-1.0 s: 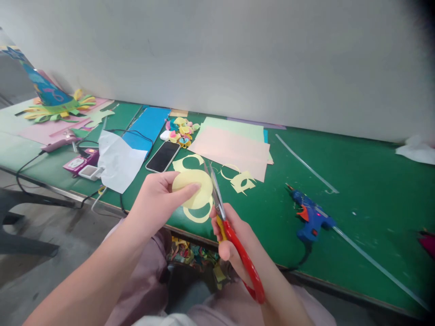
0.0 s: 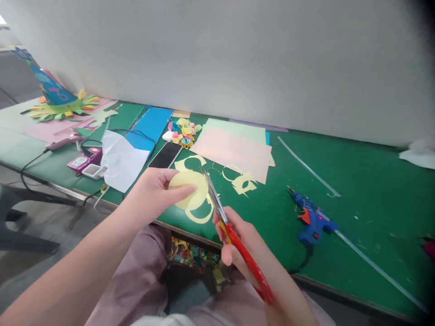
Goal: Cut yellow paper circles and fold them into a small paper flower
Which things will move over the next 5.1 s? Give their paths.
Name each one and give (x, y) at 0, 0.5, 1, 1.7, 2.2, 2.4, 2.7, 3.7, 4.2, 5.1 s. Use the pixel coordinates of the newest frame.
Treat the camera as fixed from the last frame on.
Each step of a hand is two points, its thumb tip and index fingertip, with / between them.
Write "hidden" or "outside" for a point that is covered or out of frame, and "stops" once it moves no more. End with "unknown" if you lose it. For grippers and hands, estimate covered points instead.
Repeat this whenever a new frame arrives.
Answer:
scissors with red and yellow handles: (226, 225) (226, 225) (226, 225) (227, 226) (227, 227) (227, 227) (227, 227) (233, 218) (245, 198) (262, 179)
yellow paper circle: (188, 189) (186, 190) (184, 190) (182, 189) (179, 189) (179, 189) (178, 189) (177, 193) (209, 206) (226, 173)
left hand: (199, 185)/(196, 188) (197, 187)/(193, 191) (194, 188)/(192, 190) (192, 187)/(189, 193) (187, 190)/(181, 195) (186, 189)/(179, 196) (186, 190)/(178, 195) (185, 195)/(180, 199) (215, 208)/(208, 212) (232, 169)/(227, 175)
right hand: (222, 254)/(217, 229) (212, 255)/(217, 231) (208, 255)/(219, 231) (214, 257)/(220, 232) (202, 257)/(221, 233) (203, 259)/(221, 233) (204, 259)/(221, 235) (211, 243)/(223, 226) (221, 203)/(230, 194) (240, 172)/(252, 171)

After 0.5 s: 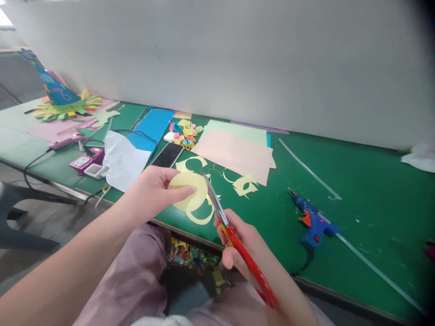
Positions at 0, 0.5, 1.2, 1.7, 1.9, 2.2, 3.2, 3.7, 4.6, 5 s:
scissors with red and yellow handles: (227, 226) (227, 227) (228, 228) (228, 228) (228, 228) (228, 229) (234, 219) (246, 199) (264, 181) (251, 178)
yellow paper circle: (188, 191) (186, 191) (183, 190) (181, 190) (180, 190) (180, 190) (179, 194) (210, 207) (227, 174) (218, 176)
left hand: (199, 188)/(195, 192) (195, 189)/(193, 191) (194, 188)/(191, 194) (188, 191)/(183, 195) (188, 190)/(180, 196) (188, 190)/(180, 196) (186, 195)/(182, 199) (217, 209)/(209, 213) (234, 171)/(228, 176) (225, 173)/(221, 176)
right hand: (213, 255)/(218, 232) (209, 256)/(220, 232) (215, 257)/(221, 234) (203, 258)/(221, 235) (204, 260)/(222, 235) (205, 260)/(222, 236) (212, 243)/(224, 227) (222, 204)/(231, 195) (241, 174)/(253, 173) (229, 173)/(241, 172)

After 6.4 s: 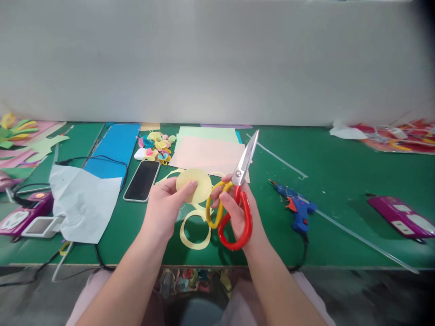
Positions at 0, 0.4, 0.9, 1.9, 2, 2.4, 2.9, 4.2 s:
scissors with red and yellow handles: (237, 187) (222, 197) (239, 200) (249, 200) (249, 199) (250, 197) stops
yellow paper circle: (194, 186) (184, 183) (200, 196) (213, 209) (213, 208) (212, 202) stops
left hand: (199, 182)/(197, 184) (185, 178)/(184, 185) (204, 191)/(199, 200) (219, 205)/(214, 213) (219, 205)/(215, 211) (215, 198)/(210, 206) (215, 197)/(211, 203) (214, 195)/(211, 199)
right hand: (220, 190)/(224, 183) (215, 212)/(208, 189) (215, 200)/(220, 185) (221, 202)/(229, 189) (222, 201)/(230, 188) (223, 197)/(232, 186) stops

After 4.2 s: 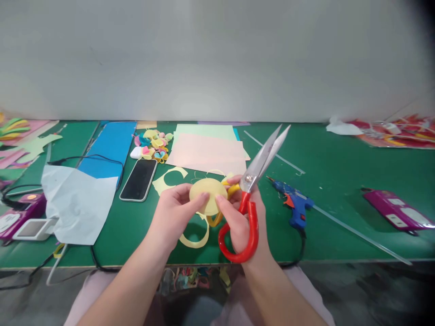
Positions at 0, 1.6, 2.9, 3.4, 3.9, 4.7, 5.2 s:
scissors with red and yellow handles: (245, 193) (206, 212) stops
yellow paper circle: (208, 197) (174, 187) stops
left hand: (211, 192)/(208, 197) (176, 181)/(173, 187) (176, 181)/(170, 192) (175, 182)/(169, 191) (173, 184)/(167, 195) (175, 183)/(168, 193) (173, 185)/(165, 195)
right hand: (218, 194)/(229, 183) (196, 243)/(190, 203) (207, 253)/(195, 208) unknown

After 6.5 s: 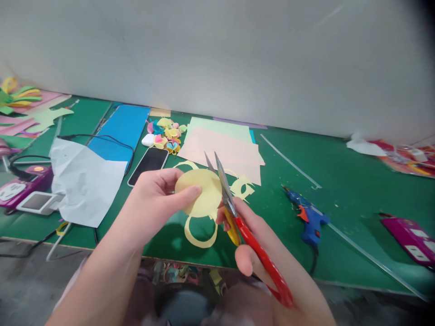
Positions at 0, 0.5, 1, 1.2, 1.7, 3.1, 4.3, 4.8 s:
scissors with red and yellow handles: (237, 218) (236, 218) (236, 218) (236, 220) (236, 220) (235, 224) (235, 230) (238, 232)
yellow paper circle: (198, 193) (198, 191) (196, 192) (196, 193) (193, 194) (189, 199) (184, 206) (184, 210)
left hand: (205, 189)/(194, 197) (204, 188)/(190, 196) (202, 188)/(192, 197) (200, 188)/(193, 195) (196, 189)/(189, 197) (194, 193)/(184, 202) (184, 202)/(177, 209) (182, 205)/(176, 212)
right hand: (216, 259)/(216, 211) (223, 259)/(214, 210) (241, 261)/(215, 213) (245, 264)/(217, 218) (222, 263)/(213, 215) (213, 264)/(213, 220) (224, 210)/(218, 232) (219, 239)/(229, 244)

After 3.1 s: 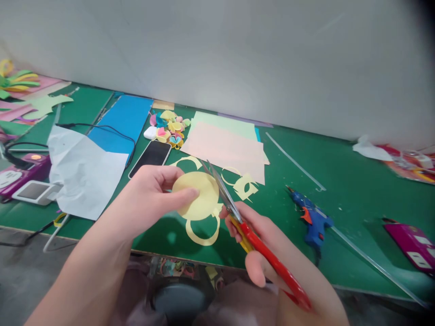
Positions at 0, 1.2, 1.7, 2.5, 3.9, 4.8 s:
scissors with red and yellow handles: (242, 225) (242, 230) (245, 232) (251, 194) (248, 197) (248, 197)
yellow paper circle: (195, 196) (189, 203) (188, 207) (193, 193) (170, 212) hidden
ring-shaped yellow paper scrap: (203, 228) (203, 228) (203, 228) (203, 228) (202, 216) hidden
yellow paper scrap with round cutout: (187, 163) (187, 163) (187, 163) (187, 163) (187, 163) (202, 194)
left hand: (201, 190)/(190, 199) (189, 199)/(181, 206) (186, 202)/(180, 209) (194, 191)/(187, 196) (172, 211)/(173, 200) (187, 198)/(192, 192)
right hand: (221, 266)/(218, 219) (233, 209)/(223, 231) (226, 239)/(234, 244) (240, 195)/(246, 192) (181, 228)/(193, 184) (210, 205)/(211, 189)

